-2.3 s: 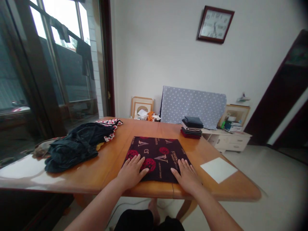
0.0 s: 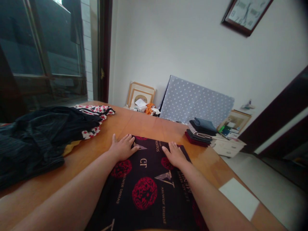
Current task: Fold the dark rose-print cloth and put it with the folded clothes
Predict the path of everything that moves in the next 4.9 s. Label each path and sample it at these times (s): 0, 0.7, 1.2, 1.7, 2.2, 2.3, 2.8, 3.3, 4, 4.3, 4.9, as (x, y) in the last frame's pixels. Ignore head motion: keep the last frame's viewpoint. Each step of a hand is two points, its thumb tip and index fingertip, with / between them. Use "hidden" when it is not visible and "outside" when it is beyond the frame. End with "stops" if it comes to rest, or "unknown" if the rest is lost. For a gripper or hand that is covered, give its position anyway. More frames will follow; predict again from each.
dark rose-print cloth: (150, 176) (150, 176) (152, 174) (155, 174) (157, 170) (158, 167) (164, 171) (169, 195) (170, 198) (170, 198) (168, 187)
left hand: (140, 146)/(137, 139) (136, 144)/(132, 138) (129, 140)/(125, 134) (131, 142)/(136, 130) (133, 137)/(133, 135) (134, 134)/(133, 132) (130, 140)/(132, 138) (111, 186)/(120, 178) (114, 202)/(119, 189) (117, 192)/(115, 189) (135, 162)/(137, 156)
right hand: (164, 148)/(170, 143) (170, 149)/(175, 146) (180, 150)/(177, 141) (176, 150)/(175, 144) (180, 145)/(179, 145) (181, 142)/(180, 141) (192, 155)/(190, 153) (206, 195)/(201, 188) (212, 210)/(204, 200) (218, 211)/(209, 204) (206, 170)/(201, 177)

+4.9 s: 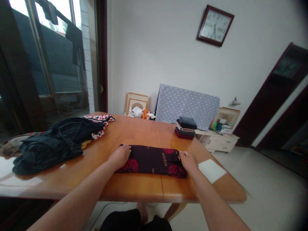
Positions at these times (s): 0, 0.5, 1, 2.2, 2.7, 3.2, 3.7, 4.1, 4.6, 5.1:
left hand: (131, 150)/(132, 148) (133, 151)/(132, 148) (135, 152)/(132, 148) (148, 153)/(146, 147) (151, 158)/(150, 150) (151, 158)/(150, 150) (152, 158)/(150, 149) (152, 159)/(150, 149) (139, 157)/(133, 147) (134, 156)/(129, 148)
right hand: (182, 151)/(180, 158) (178, 151)/(178, 156) (178, 153)/(180, 157) (163, 155)/(169, 150) (163, 155)/(169, 150) (154, 151)/(159, 146) (155, 155)/(160, 149) (162, 156)/(168, 151) unknown

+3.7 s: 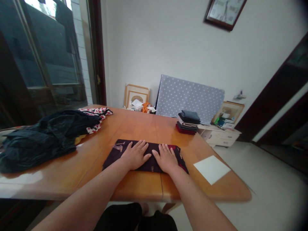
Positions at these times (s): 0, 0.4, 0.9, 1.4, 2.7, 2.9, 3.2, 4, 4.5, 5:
dark rose-print cloth: (150, 157) (150, 157) (150, 157) (150, 157) (148, 143) (148, 129) (146, 156) stops
left hand: (151, 155)/(149, 145) (151, 156)/(149, 145) (137, 154)/(131, 143) (132, 152)/(127, 143) (121, 132)/(122, 132) (118, 128)/(120, 125) (107, 162)/(114, 159) (132, 150)/(133, 145) (136, 149)/(137, 146) (144, 156)/(143, 147)
right hand: (155, 151)/(160, 145) (162, 153)/(169, 147) unknown

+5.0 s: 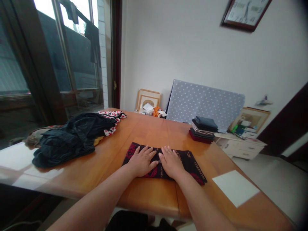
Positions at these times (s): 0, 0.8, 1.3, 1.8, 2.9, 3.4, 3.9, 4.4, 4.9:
left hand: (158, 163)/(157, 153) (158, 163)/(158, 153) (148, 153)/(146, 149) (133, 143)/(131, 146) stops
right hand: (161, 154)/(162, 148) (175, 158)/(181, 154) stops

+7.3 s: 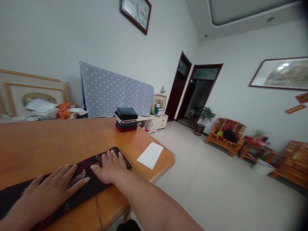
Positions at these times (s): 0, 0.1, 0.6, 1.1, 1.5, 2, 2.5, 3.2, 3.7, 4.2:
left hand: (80, 189)/(86, 179) (79, 189)/(84, 180) (86, 182)/(79, 168) (84, 182)/(77, 169) (84, 186)/(76, 170) (84, 188)/(76, 171) (86, 186)/(78, 170) stops
right hand: (93, 165)/(104, 154) (93, 166)/(104, 154) (93, 167)/(107, 153) (92, 169)/(106, 156) (95, 171)/(107, 157) (108, 175)/(101, 169) (102, 169)/(113, 156) (78, 173)/(90, 161) (94, 167)/(107, 155) (95, 167)/(106, 155)

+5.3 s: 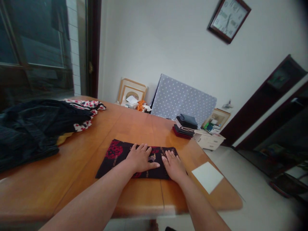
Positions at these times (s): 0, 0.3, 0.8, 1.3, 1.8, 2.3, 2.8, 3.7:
dark rose-print cloth: (143, 160) (143, 160) (144, 162) (144, 161) (144, 161) (142, 160) (135, 162) (133, 164)
left hand: (161, 165)/(153, 150) (160, 165)/(153, 150) (160, 165)/(153, 150) (160, 165)/(153, 150) (160, 163)/(160, 151) (161, 169)/(163, 159) (153, 156)/(159, 154) (148, 138)/(151, 143)
right hand: (164, 158)/(166, 152) (180, 152)/(179, 155) (173, 161)/(177, 162) (173, 159)/(171, 157) (175, 158)/(172, 159) (171, 152)/(168, 151) (160, 156)/(160, 151) (155, 153)/(152, 152)

